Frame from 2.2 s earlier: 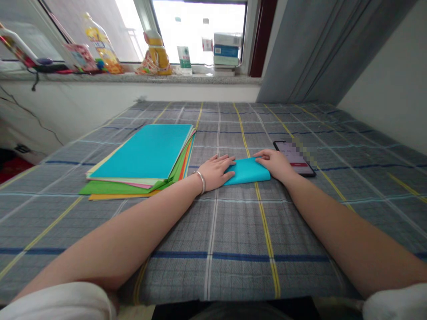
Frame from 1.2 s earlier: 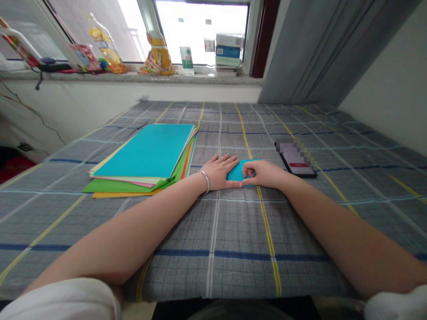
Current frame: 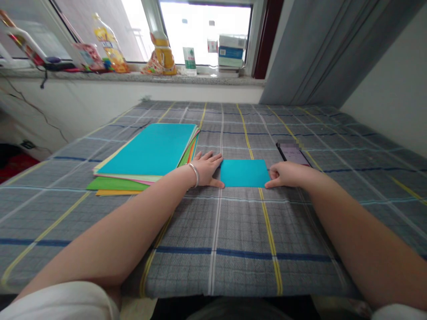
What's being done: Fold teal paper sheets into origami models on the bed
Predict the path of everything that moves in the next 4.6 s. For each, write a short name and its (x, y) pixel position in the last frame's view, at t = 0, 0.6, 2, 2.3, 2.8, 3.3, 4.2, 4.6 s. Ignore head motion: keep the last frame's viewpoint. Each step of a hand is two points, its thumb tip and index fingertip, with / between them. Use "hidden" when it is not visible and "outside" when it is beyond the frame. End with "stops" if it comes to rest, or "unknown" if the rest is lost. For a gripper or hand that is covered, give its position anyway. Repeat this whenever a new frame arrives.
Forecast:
folded teal paper sheet: (244, 173) (245, 171) (248, 170) (247, 173) (243, 174) (243, 172) (245, 160) (245, 157)
left hand: (224, 187)/(224, 159) (225, 169)/(223, 157) (228, 177)/(239, 174) (233, 195)/(241, 175) (236, 172)/(233, 170) (229, 166)/(227, 164) (243, 169)/(243, 171) (242, 169)/(239, 173)
right hand: (266, 189)/(277, 182) (259, 169)/(271, 173) (263, 166)/(261, 163) (263, 176)/(252, 155) (255, 171)/(250, 169) (254, 166)/(254, 147) (247, 168)/(245, 173) (248, 168)/(248, 173)

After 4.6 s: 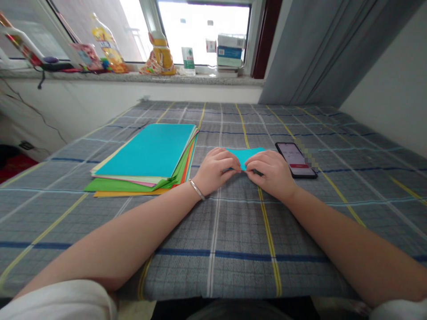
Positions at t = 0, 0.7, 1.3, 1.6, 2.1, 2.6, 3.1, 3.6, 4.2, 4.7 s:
folded teal paper sheet: (244, 157) (242, 154) (243, 154) (242, 160) (242, 160) (244, 157) (241, 158) (248, 148) (246, 166) (245, 169)
left hand: (241, 170)/(238, 173) (229, 160)/(228, 163) (227, 159)/(226, 160) (232, 161)/(232, 163) (240, 168)/(235, 170) (232, 162)/(228, 164) (226, 151)/(230, 159) (226, 160)/(225, 161) (228, 180)/(235, 180) (230, 172)/(231, 170)
right hand: (247, 169)/(247, 174) (264, 160)/(263, 162) (268, 156)/(268, 158) (247, 170)/(249, 164) (248, 168)/(247, 170) (261, 162)/(259, 164) (252, 169)/(253, 174) (259, 161)/(257, 149) (262, 167)/(260, 169) (265, 173)/(261, 165)

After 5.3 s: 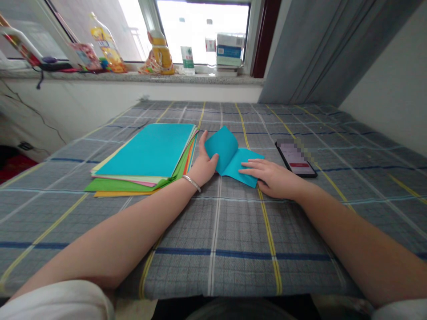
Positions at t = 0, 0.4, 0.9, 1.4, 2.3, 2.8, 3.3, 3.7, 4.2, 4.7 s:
folded teal paper sheet: (233, 160) (238, 166) (240, 169) stops
left hand: (218, 155)/(206, 131) (226, 159)/(213, 134) (224, 163)/(224, 141) (238, 189)/(244, 172) (231, 192)/(245, 185) (233, 193)/(244, 191) (232, 191)/(241, 191) (233, 194)/(243, 194) (235, 194)/(246, 192) (230, 190)/(242, 192)
right hand: (260, 180)/(239, 174) (259, 193)/(235, 178) (265, 187)/(250, 193) (257, 184)/(256, 187) (254, 177)/(262, 180) (253, 175)/(261, 178) (253, 174)/(260, 177) (255, 174)/(258, 174) (255, 173)/(253, 171) (253, 173)/(248, 171)

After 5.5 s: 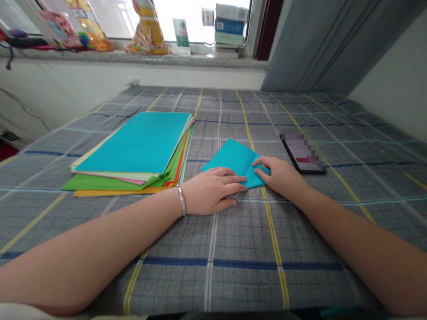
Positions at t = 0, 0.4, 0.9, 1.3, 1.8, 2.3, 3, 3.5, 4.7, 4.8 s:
left hand: (237, 204)/(245, 193) (239, 202)/(247, 194) (237, 203)/(250, 188) (232, 201)/(241, 198) (233, 190)/(243, 190) (236, 200)/(244, 192) (239, 201)/(244, 193) (240, 203)/(244, 194) (235, 204)/(231, 201) (236, 204)/(230, 201)
right hand: (256, 170)/(253, 168) (256, 170)/(251, 170) (249, 182)/(249, 173) (248, 184)/(250, 173) (247, 185)/(250, 174) (247, 184)/(251, 172) (252, 183)/(251, 169) (258, 191)/(254, 195) unknown

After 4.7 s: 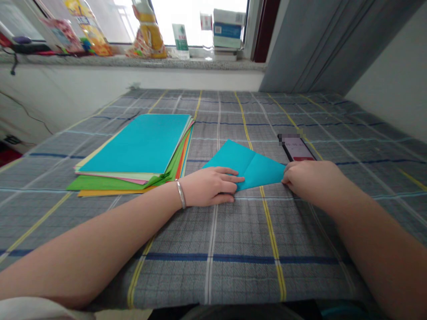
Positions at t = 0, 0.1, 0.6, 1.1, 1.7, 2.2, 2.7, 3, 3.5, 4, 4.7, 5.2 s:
folded teal paper sheet: (246, 166) (245, 166) (244, 166) (239, 159) (239, 156) (237, 151) (235, 149) (237, 153) (237, 156) (239, 154) (239, 155) (233, 148)
left hand: (234, 202)/(230, 199) (235, 202)/(230, 199) (235, 192)/(236, 187) (242, 181)/(236, 177) (234, 168)/(230, 170) (227, 160)/(223, 162) (224, 156)/(221, 159) (232, 165)/(229, 166) (235, 168)/(231, 171) (229, 165)/(225, 169) (235, 172)/(230, 170) (218, 152)/(220, 153)

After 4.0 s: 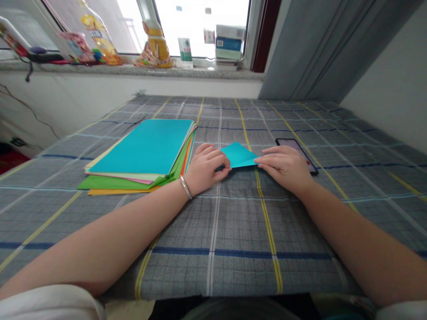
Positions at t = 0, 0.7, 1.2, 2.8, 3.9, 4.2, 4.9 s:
folded teal paper sheet: (239, 156) (239, 158) (233, 151) (238, 169) (241, 173) stops
left hand: (229, 167)/(226, 170) (235, 174)/(230, 172) (220, 155)/(221, 156) (220, 162)/(218, 145) (233, 185)/(235, 165) (233, 182)/(238, 167) (240, 183)/(241, 163)
right hand: (259, 164)/(255, 165) (253, 170)/(247, 170) (266, 159)/(260, 159) (260, 165)/(258, 165) (270, 168)/(255, 162) (268, 176)/(257, 173) (262, 182)/(255, 181)

